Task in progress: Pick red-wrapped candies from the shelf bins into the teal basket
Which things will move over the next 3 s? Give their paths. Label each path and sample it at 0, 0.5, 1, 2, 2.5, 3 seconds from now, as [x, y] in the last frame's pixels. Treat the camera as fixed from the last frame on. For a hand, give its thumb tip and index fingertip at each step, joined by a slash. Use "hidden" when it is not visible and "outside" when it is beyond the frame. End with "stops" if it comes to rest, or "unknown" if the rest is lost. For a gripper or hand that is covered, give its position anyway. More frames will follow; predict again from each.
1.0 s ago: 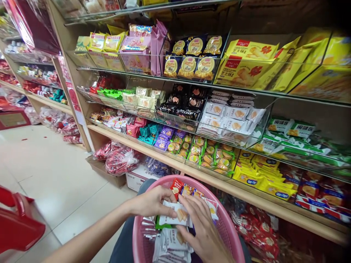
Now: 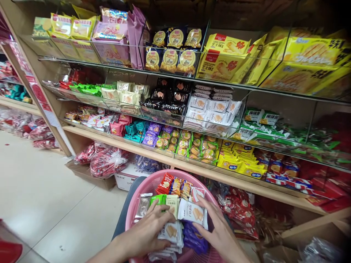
white biscuit packet: [192, 213] [180, 218] [168, 228] [206, 248] [189, 260] [184, 259]
left hand: [167, 252]/[176, 226] [153, 223]/[157, 210] [151, 230]/[157, 214] [156, 224]/[162, 215] [155, 227]/[162, 218] [157, 230]/[164, 224]
right hand: [199, 221]/[197, 197] [185, 229]/[184, 198] [175, 243]/[170, 206] [212, 261]/[200, 228] outside/[187, 255] outside/[183, 249]

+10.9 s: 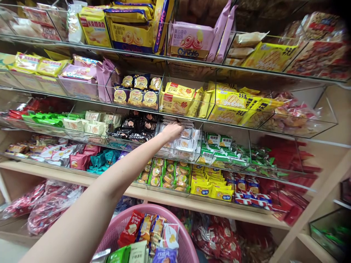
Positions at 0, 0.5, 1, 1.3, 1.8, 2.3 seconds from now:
white biscuit packet: hidden hidden hidden [180, 162] outside outside
left hand: [180, 134]/[182, 131] [181, 133]/[180, 132] [179, 133]/[180, 131] [172, 160]/[172, 157] [97, 207]/[104, 187] [15, 252]/[22, 233]

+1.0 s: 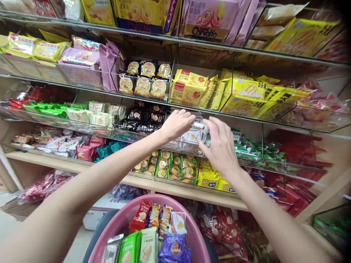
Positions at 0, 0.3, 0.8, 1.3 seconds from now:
white biscuit packet: hidden [194, 156] outside outside
left hand: [190, 125]/[190, 123] [186, 153]/[185, 150] [111, 200]/[116, 180] [34, 241]/[38, 223]
right hand: [202, 139]/[202, 124] [192, 162]/[188, 150] outside outside

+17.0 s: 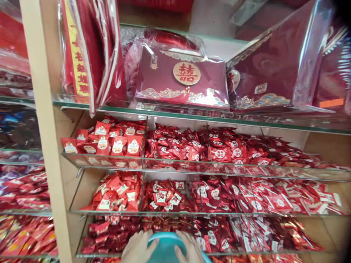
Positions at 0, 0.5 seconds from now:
teal plastic basket: [166, 251] [158, 244]
left hand: [157, 238]/[154, 236] [151, 234]/[150, 230]
right hand: [176, 245]/[176, 231] [169, 242]/[165, 237]

